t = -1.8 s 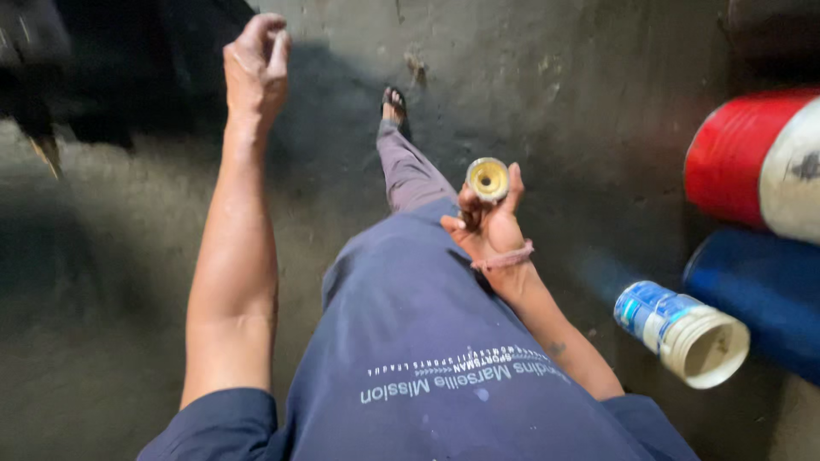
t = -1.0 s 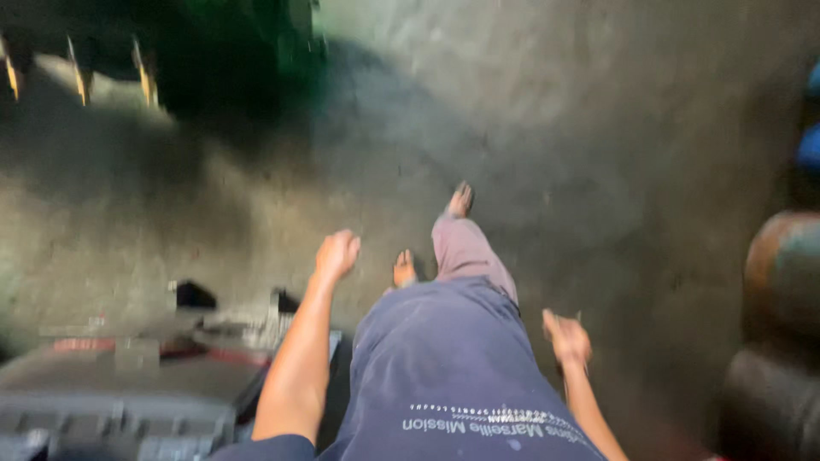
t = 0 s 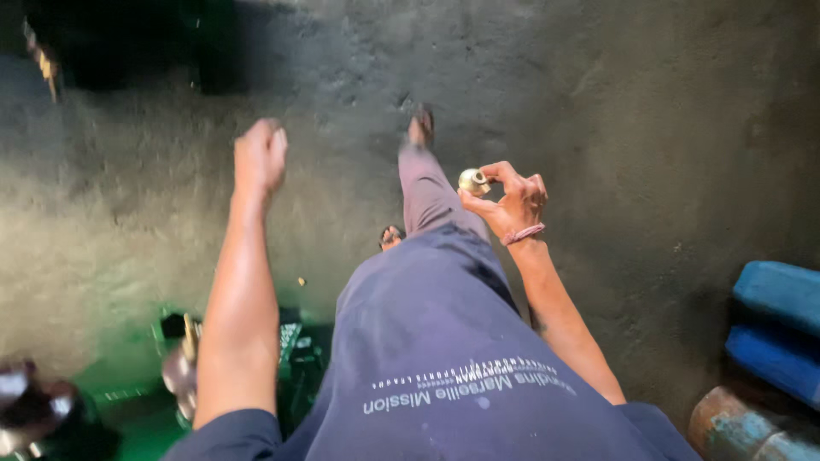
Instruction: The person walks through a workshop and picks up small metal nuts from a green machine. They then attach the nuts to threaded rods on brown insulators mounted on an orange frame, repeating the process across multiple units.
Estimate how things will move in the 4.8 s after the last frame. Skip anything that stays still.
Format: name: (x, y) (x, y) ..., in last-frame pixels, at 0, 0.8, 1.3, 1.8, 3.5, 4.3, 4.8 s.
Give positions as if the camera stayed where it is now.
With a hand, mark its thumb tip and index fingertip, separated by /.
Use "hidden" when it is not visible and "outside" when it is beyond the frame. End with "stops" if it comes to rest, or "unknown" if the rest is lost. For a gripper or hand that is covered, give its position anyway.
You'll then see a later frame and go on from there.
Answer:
round brass cap: (473, 182) outside outside outside outside outside outside
left hand: (286, 124)/(283, 118) outside outside outside outside outside outside
right hand: (463, 192)/(482, 176) outside outside outside outside outside outside

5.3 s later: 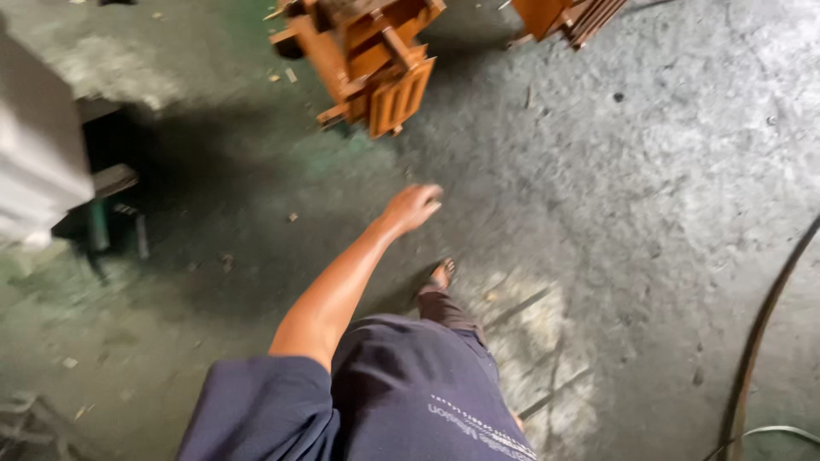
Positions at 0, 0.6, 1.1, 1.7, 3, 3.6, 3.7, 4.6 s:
round brass cap: (506, 305) (540, 157) (477, 39) (453, 35) outside hidden hidden hidden
left hand: (434, 211)/(434, 197) (358, 253)/(352, 254) (364, 202)/(354, 201) (414, 258)/(403, 262) (400, 310)/(387, 315) (249, 189)/(234, 182) (233, 148)/(216, 135) (180, 112)/(170, 120)
right hand: (490, 393)/(493, 403) (537, 157)/(543, 154) (472, 44)/(476, 37) (446, 55)/(444, 38) (380, 195)/(379, 190) (296, 141)/(303, 137) (298, 129)/(306, 125) outside

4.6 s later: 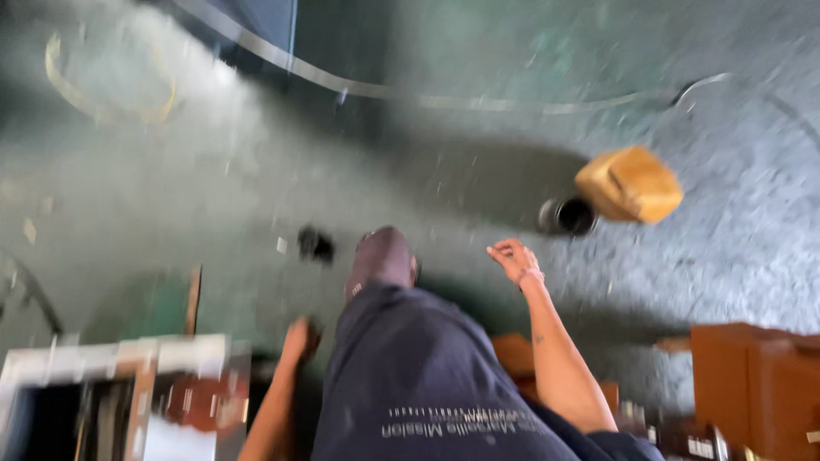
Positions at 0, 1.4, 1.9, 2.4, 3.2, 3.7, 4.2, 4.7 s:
left hand: (329, 319)/(317, 317) (414, 45)/(412, 47) outside outside outside outside outside outside
right hand: (488, 251)/(498, 250) outside outside outside outside outside outside outside

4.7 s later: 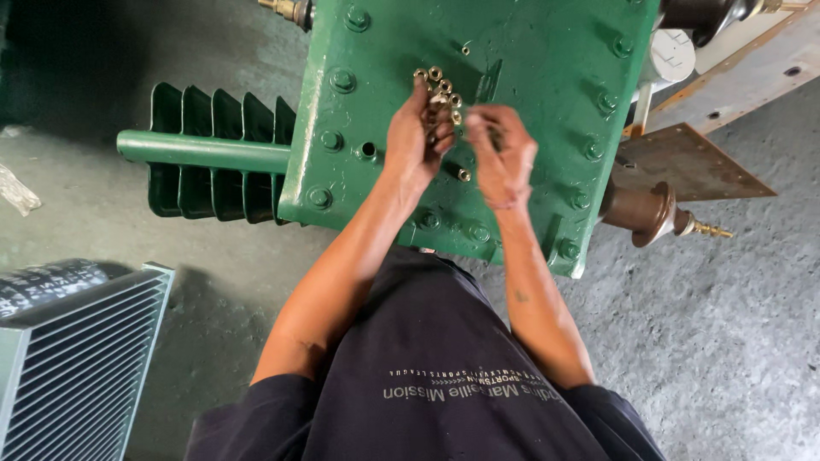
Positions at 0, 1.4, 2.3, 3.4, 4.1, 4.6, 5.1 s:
bunch of small brass nuts: (439, 100) (289, 4) (428, 89) (443, 83) (463, 104) (456, 104) (456, 100)
left hand: (421, 77)/(431, 105) (252, 39)/(263, 17) (386, 85)/(388, 90) (448, 60)/(448, 58) (465, 104)/(475, 81) (463, 124)/(461, 114) (462, 118)/(459, 108)
right hand: (461, 127)/(468, 120) (296, 60)/(288, 13) (420, 140)/(435, 130) (466, 141)/(478, 145) (466, 158)/(477, 150) (478, 122)/(484, 114) (483, 114)/(489, 112)

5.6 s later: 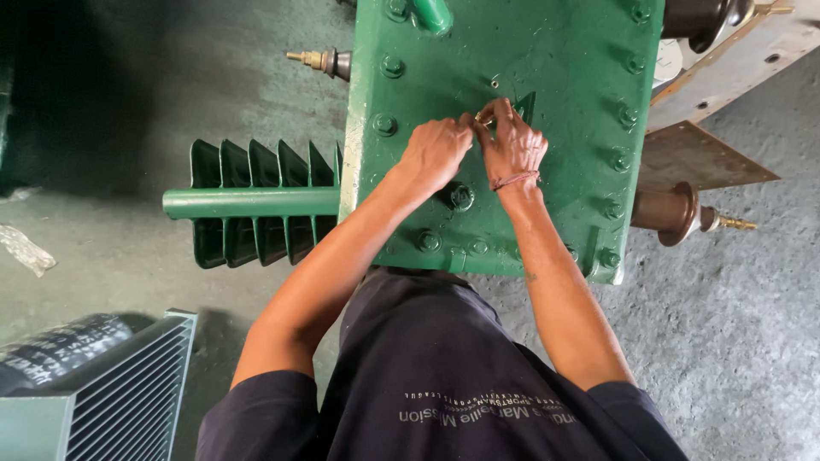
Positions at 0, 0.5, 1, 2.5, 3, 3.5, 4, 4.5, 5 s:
bunch of small brass nuts: (454, 123) (435, 122) (402, 251) outside outside outside outside outside outside
left hand: (462, 139)/(460, 130) (455, 119)/(454, 119) (370, 255)/(391, 227) outside outside outside outside outside outside
right hand: (474, 121)/(489, 116) (487, 117)/(498, 111) (417, 286)/(407, 281) outside outside outside outside outside outside

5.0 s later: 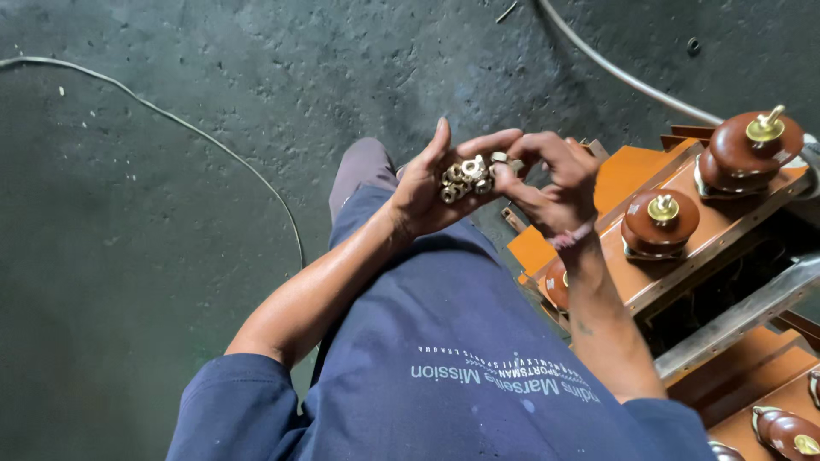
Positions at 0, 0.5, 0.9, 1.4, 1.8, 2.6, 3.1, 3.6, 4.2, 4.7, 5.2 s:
bunch of small brass nuts: (469, 178) (470, 158) (467, 170) (451, 184) (430, 193) (484, 116) (566, 67) (582, 74) (588, 84) (585, 91) (587, 95)
single brass hex nut: hidden (455, 199) (467, 204) (468, 215) (457, 216) (430, 235) (401, 224) (402, 216) (390, 196) (400, 198) (408, 199)
left hand: (438, 116)/(513, 137) (441, 97)/(515, 113) (439, 101)/(521, 129) (452, 134)/(504, 162) (443, 162)/(464, 185) (517, 121)/(500, 135) (584, 94)/(565, 106) (593, 103)/(574, 110) (601, 111)/(581, 118) (596, 117)/(578, 124) (601, 121)/(582, 127)
right hand: (500, 169)/(510, 157) (447, 195)/(461, 186) (460, 211)/(473, 205) (456, 213)/(474, 211) (453, 212)/(465, 209) (431, 228)/(429, 242) (408, 218)/(397, 228) (412, 216)/(399, 214) (384, 205)/(390, 186) (404, 213)/(396, 189) (418, 173)/(396, 201)

